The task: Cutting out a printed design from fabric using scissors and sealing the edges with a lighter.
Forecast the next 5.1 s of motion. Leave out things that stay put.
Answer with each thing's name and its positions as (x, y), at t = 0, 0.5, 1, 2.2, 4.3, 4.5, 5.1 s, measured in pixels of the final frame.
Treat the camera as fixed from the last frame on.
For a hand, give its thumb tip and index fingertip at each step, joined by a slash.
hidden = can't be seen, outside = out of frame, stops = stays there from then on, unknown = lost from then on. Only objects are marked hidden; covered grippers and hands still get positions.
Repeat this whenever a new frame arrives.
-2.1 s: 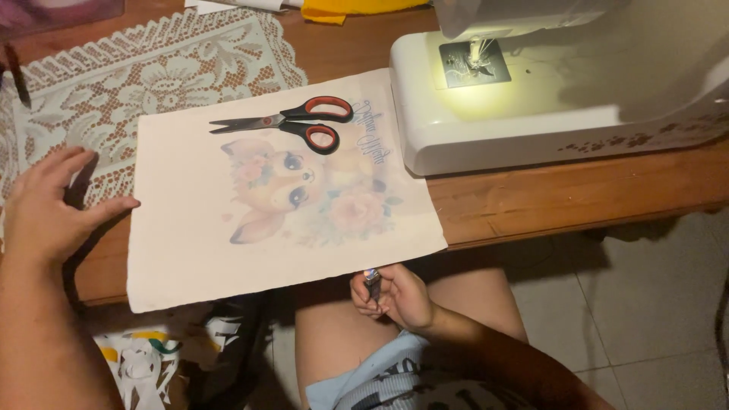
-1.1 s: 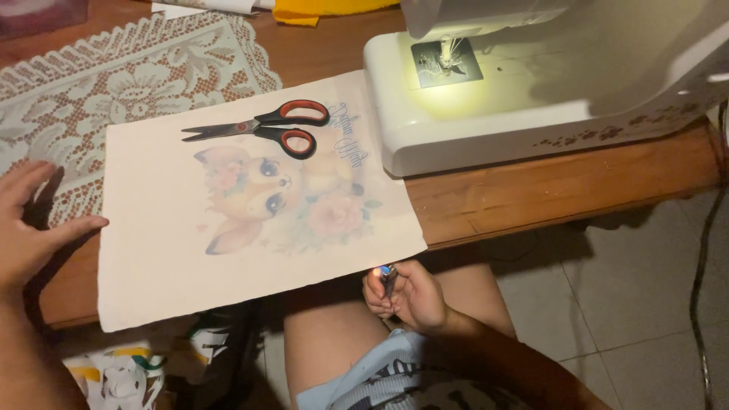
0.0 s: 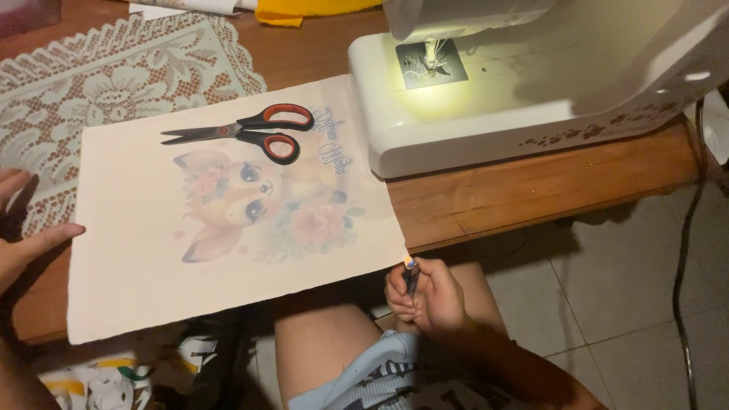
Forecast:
blue lighter with yellow label: (411, 279) (398, 282) (384, 287) (351, 295) outside stops
right hand: (413, 263)/(406, 292) (400, 271)/(395, 295) (384, 276)/(381, 300) (351, 282)/(347, 307) (34, 247)/(29, 247) (190, 153)/(194, 139) (238, 142)/(233, 128)

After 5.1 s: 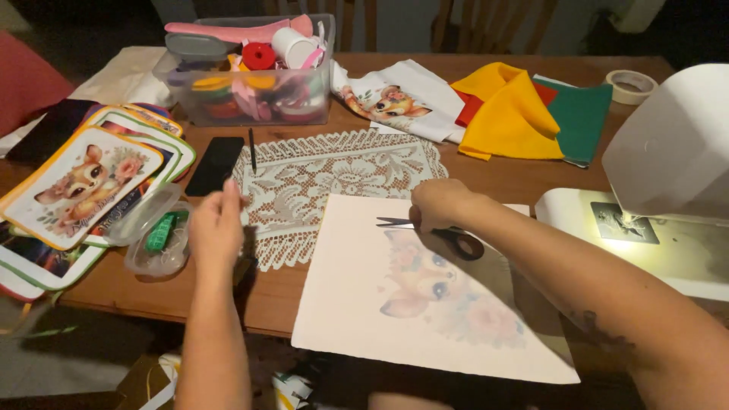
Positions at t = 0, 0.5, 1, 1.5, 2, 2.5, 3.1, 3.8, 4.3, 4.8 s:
black and red scissors: (426, 229) (426, 229) (426, 229) (426, 229) (425, 227) (382, 205) (285, 203) (278, 207) (283, 207) (285, 203)
pale fabric panel with faint deer print: (427, 282) (427, 282) (427, 282) (427, 282) (427, 282) (427, 282) (425, 281) (411, 270) (390, 166) (493, 15)
left hand: (237, 182)/(246, 199) (232, 167)/(208, 159) (240, 156)/(199, 155) (243, 157)/(196, 149) (247, 161)/(239, 152) (423, 234)/(393, 205) (288, 210)/(275, 204) (284, 210)/(270, 205) (286, 211)/(277, 203) (288, 209)/(279, 192)
right hand: (424, 230)/(421, 218) (424, 230)/(418, 214) (437, 232)/(419, 220) (436, 230)/(419, 222) (424, 233)/(418, 225) (376, 211)/(373, 200) (431, 217)/(433, 203) (391, 200)/(391, 189) (372, 65)/(369, 72) outside

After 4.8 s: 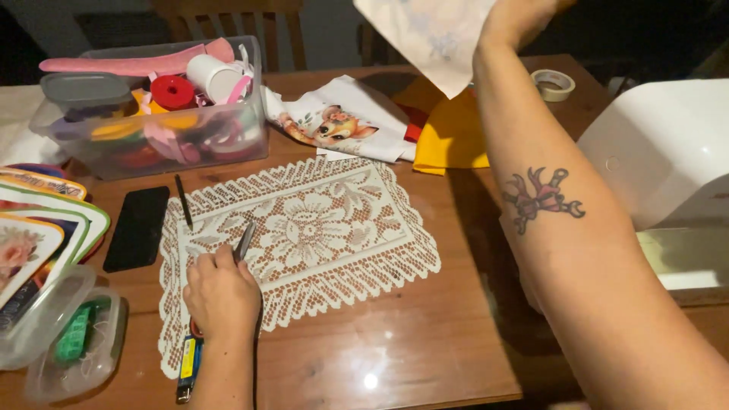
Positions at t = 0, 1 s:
pale fabric panel with faint deer print: (431, 32) (534, 110)
right hand: outside (399, 150)/(400, 144)

